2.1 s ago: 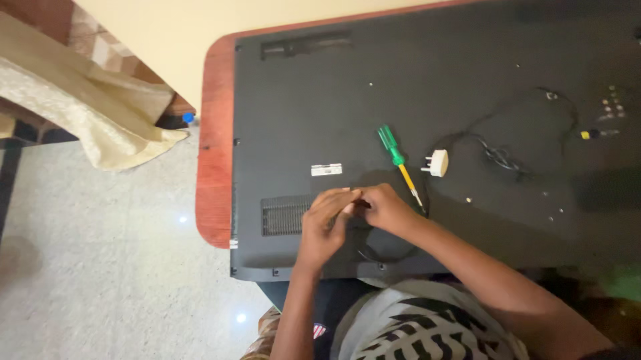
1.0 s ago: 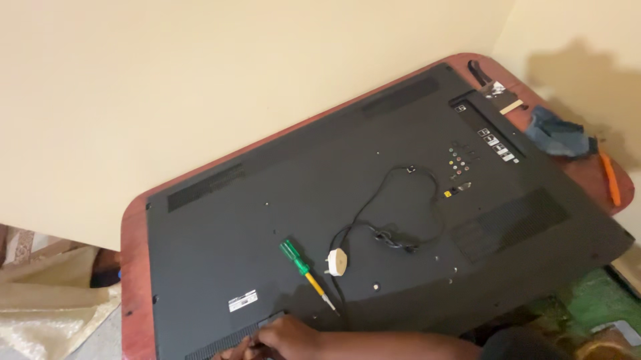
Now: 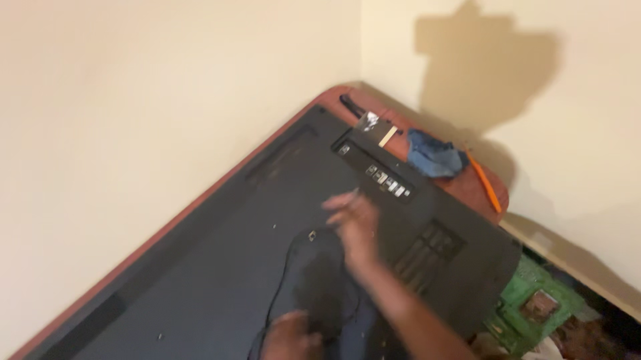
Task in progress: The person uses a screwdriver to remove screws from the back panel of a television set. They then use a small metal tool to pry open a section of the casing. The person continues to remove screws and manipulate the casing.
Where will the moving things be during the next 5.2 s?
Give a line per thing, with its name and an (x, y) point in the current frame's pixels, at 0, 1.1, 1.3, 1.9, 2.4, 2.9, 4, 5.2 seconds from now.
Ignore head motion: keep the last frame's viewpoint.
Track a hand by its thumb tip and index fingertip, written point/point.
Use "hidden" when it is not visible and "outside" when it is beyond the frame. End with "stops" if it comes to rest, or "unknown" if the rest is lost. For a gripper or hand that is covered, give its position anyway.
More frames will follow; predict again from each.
small shiny plastic packet: (377, 128) (367, 134) (368, 134) (305, 179) (312, 194) (312, 194) (312, 194) (391, 137)
bunch of small black screws: hidden hidden hidden (383, 129) (383, 129) (378, 136) (240, 292) (236, 292)
left hand: (356, 332)/(346, 305) (379, 309)/(376, 304) (382, 307)/(380, 302) (374, 307)/(369, 301) (384, 310)/(378, 305) (385, 310)/(381, 306) outside (282, 320)/(274, 305)
right hand: (342, 211)/(334, 209) (367, 127)/(373, 119) (368, 128)/(368, 118) (304, 171)/(313, 168) (390, 145)/(379, 133) (380, 145)/(386, 140) (238, 278)/(233, 279) (404, 142)/(415, 143)

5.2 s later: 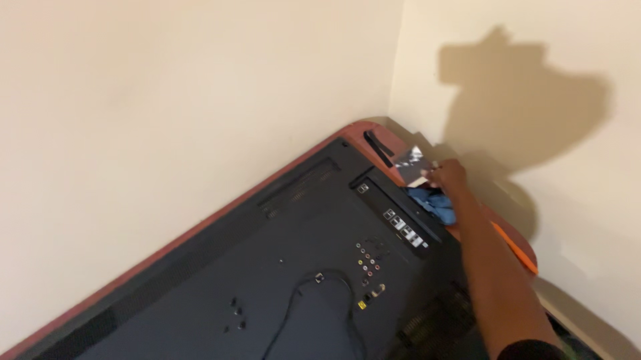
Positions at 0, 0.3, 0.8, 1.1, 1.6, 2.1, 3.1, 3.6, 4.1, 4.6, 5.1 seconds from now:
black power cord with white plug: (290, 305) (290, 305) (290, 305) (290, 305) (290, 305) outside outside outside outside stops
thin metal pry tool: hidden (446, 182) (402, 255) (408, 291) outside outside outside outside outside outside outside
left hand: (277, 353)/(270, 336) outside outside outside outside outside outside outside outside outside outside
right hand: (425, 171)/(436, 172) (448, 181)/(456, 184) (410, 270)/(405, 258) (397, 297)/(395, 288) outside outside outside outside outside outside outside

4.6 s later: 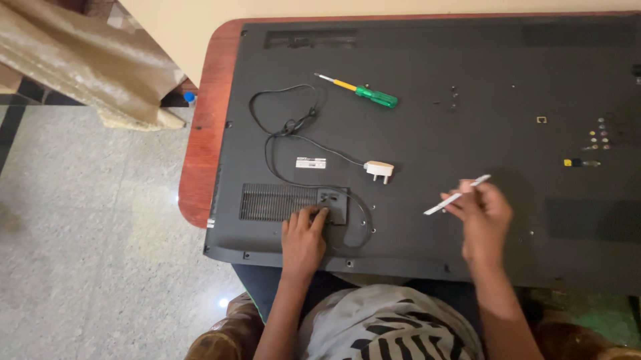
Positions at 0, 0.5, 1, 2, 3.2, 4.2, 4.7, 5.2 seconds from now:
green and yellow screwdriver: (357, 90) (357, 90) (357, 90) (597, 255) outside outside outside outside
thin metal pry tool: (457, 195) (416, 200) (464, 156) (494, 165) stops
left hand: (315, 232)/(322, 211) (411, 148)/(406, 138) (424, 118)/(424, 112) (434, 254)/(435, 246) (547, 277)/(551, 268) (441, 272)/(442, 267) (524, 289)/(525, 282) (530, 268)/(531, 267)
right hand: (466, 186)/(462, 185) (426, 186)/(425, 186) (459, 157)/(467, 158) (587, 279)/(567, 273) outside outside outside outside

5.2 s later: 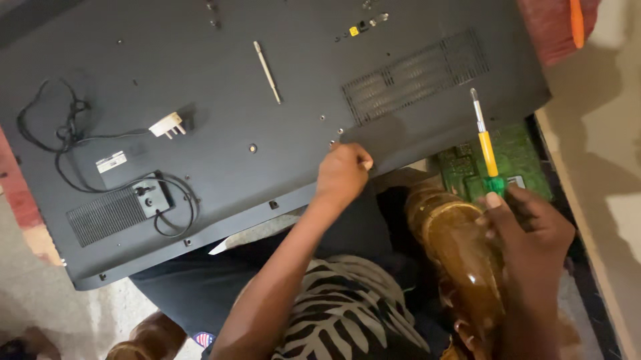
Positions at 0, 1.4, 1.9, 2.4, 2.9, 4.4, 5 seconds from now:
green and yellow screwdriver: (493, 173) (413, 177) (404, 176) (404, 173) (402, 174) (378, 162) (393, 167)
left hand: (364, 162)/(365, 160) (364, 165)/(371, 158) (368, 163)/(373, 158) (370, 160)/(375, 157) (369, 159)/(375, 156) (391, 160)/(403, 130) (404, 183)/(410, 145)
right hand: (492, 199)/(496, 185) (423, 202)/(421, 176) (415, 198)/(414, 174) (415, 198)/(415, 174) (416, 199)/(413, 174) (418, 182)/(369, 164) (413, 161)/(421, 137)

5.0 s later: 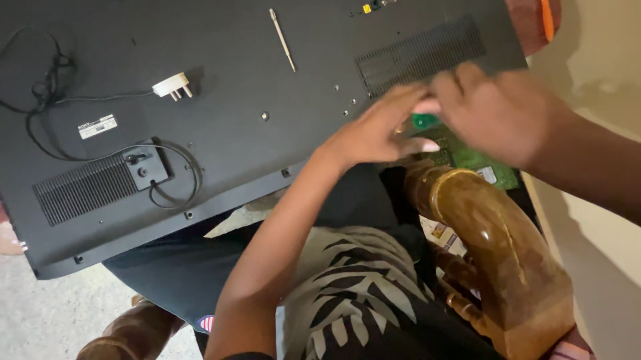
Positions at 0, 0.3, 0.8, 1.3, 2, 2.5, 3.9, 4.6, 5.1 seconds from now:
green and yellow screwdriver: (419, 122) (403, 113) (406, 120) (405, 123) (406, 118) (406, 115) (433, 149) (495, 133) (403, 131)
left hand: (427, 139)/(438, 98) (399, 125)/(412, 99) (394, 132)/(414, 107) (409, 138)/(415, 111) (404, 123)/(409, 106) (403, 128)/(418, 109) outside (254, 61)/(250, 46) (333, 120)/(331, 106)
right hand: (440, 114)/(448, 90) (449, 129)/(403, 95) (443, 130)/(415, 107) (407, 119)/(407, 98) (444, 118)/(433, 95) (447, 124)/(434, 99) (441, 146)/(448, 152) (513, 158)/(511, 146) (381, 153)/(375, 142)

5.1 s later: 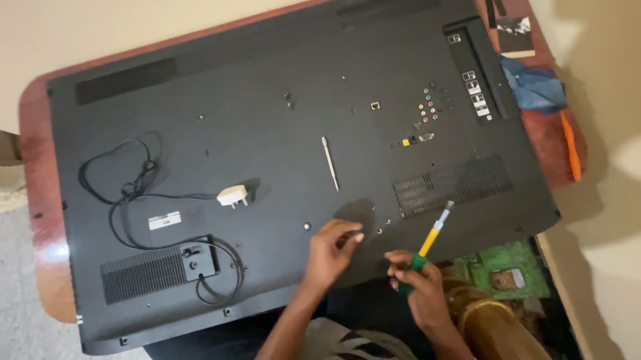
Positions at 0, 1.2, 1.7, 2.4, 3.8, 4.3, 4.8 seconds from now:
green and yellow screwdriver: (422, 255) (362, 196) (362, 197) (376, 192) (373, 200) (366, 194) (371, 179)
left hand: (358, 238)/(358, 225) (228, 220)/(211, 215) (323, 225)/(321, 214) (347, 224)/(349, 205) (358, 212)/(358, 200) (357, 208)/(359, 192) (369, 196)/(376, 175)
right hand: (401, 273)/(395, 260) (358, 211)/(363, 203) (357, 211)/(374, 208) (369, 213)/(378, 202) (378, 198)/(402, 209) (382, 193)/(384, 180) (388, 195)/(372, 171)

